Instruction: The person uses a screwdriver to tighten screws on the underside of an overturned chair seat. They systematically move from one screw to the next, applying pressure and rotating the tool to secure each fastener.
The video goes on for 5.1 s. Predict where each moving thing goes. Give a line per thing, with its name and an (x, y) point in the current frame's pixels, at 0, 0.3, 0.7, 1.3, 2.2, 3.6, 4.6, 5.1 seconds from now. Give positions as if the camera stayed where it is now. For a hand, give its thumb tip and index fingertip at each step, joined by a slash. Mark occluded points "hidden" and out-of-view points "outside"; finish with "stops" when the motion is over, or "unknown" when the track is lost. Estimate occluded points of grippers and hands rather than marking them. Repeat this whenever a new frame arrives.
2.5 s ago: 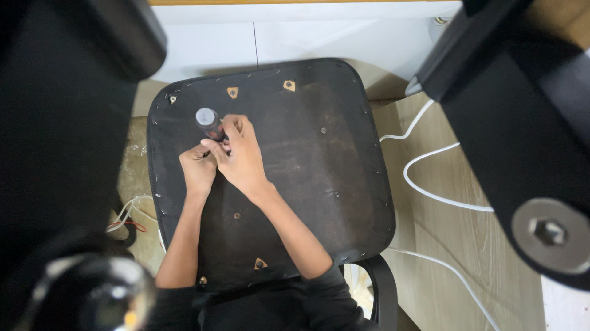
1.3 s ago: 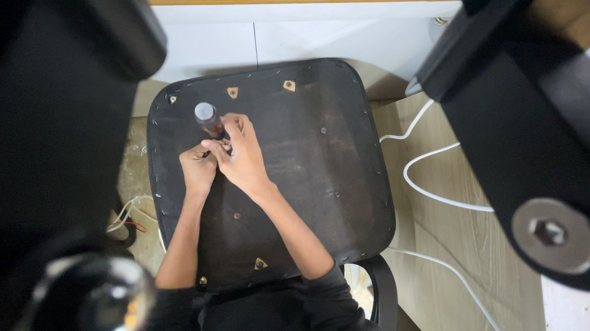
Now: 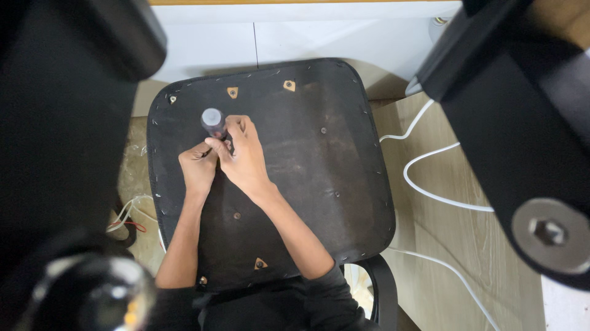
red and black screwdriver: (216, 128) (213, 122) (231, 118) (238, 132) (230, 130) (235, 128) stops
spare dark metal screws: (205, 154) (207, 154) (216, 153) (212, 153) hidden hidden hidden hidden
left hand: (219, 145)/(222, 142) (221, 147)/(224, 142) (229, 149)/(226, 137) (227, 147)/(223, 138) (209, 142)/(212, 134) (218, 149)/(220, 142) (220, 151)/(219, 141) (218, 151)/(219, 135)
right hand: (212, 141)/(221, 121) (215, 140)/(221, 118) (227, 132)/(228, 116) (245, 148)/(250, 133) (227, 154)/(219, 141) (221, 152)/(226, 139) (228, 154)/(221, 140) (228, 152)/(223, 140)

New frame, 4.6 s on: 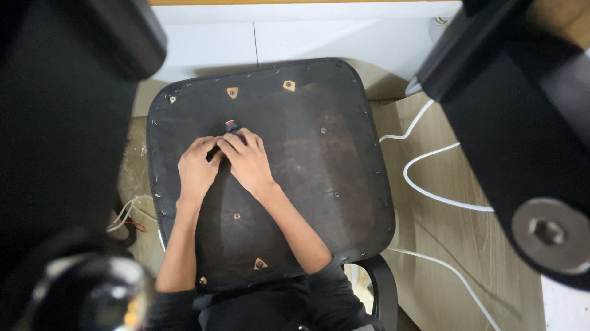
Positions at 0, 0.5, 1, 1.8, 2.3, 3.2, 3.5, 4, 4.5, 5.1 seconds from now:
left hand: (220, 151)/(219, 141) (218, 151)/(220, 135) (219, 151)/(219, 130) (216, 151)/(214, 127) (219, 151)/(213, 125) (219, 151)/(209, 122) stops

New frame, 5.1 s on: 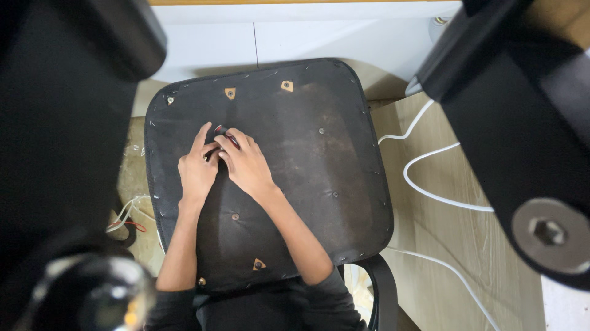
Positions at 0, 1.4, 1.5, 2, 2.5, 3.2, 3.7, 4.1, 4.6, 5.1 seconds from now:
red and black screwdriver: (230, 139) (234, 139) (234, 139) (232, 139) (230, 137) (238, 183) stops
small metal screw: hidden (223, 148) (222, 149) hidden hidden (233, 171) (234, 159) (231, 159) (238, 160) (244, 161)
left hand: (218, 151)/(208, 123) (220, 152)/(208, 126) (221, 151)/(209, 126) (221, 152)/(209, 125) (220, 150)/(212, 128) (197, 145)/(193, 122) (222, 150)/(225, 130) (227, 155)/(234, 138) (230, 160)/(234, 136) (214, 147)/(219, 131)
right hand: (225, 156)/(219, 141) (225, 153)/(222, 143) (228, 153)/(221, 143) (222, 152)/(222, 141) (230, 150)/(224, 140) (236, 163)/(235, 159) (235, 152)/(240, 146) (232, 152)/(238, 153) (224, 162)/(226, 159) (226, 153)/(231, 146)

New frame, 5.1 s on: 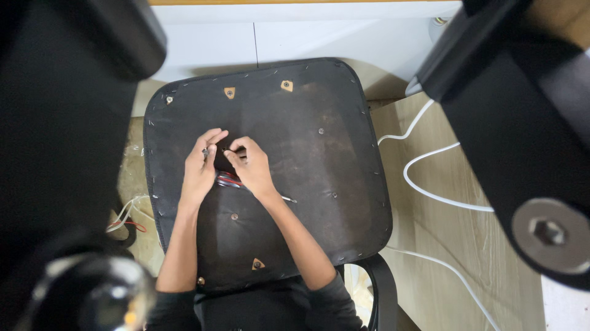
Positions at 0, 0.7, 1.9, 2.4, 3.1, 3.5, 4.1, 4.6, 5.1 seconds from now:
small metal screw: (244, 161) hidden (224, 145) stops
spare dark metal screws: (205, 153) (212, 154) (191, 151) (201, 153) (205, 152) stops
left hand: (214, 147)/(219, 131) (222, 146)/(229, 129) (205, 141)/(204, 138) (221, 153)/(217, 148) (218, 149)/(220, 144) stops
right hand: (226, 152)/(231, 146) (223, 155)/(219, 150) (223, 143)/(225, 137) (218, 147)/(224, 146) (214, 150)/(226, 145) (218, 149)/(226, 145) (216, 151)/(224, 145) stops

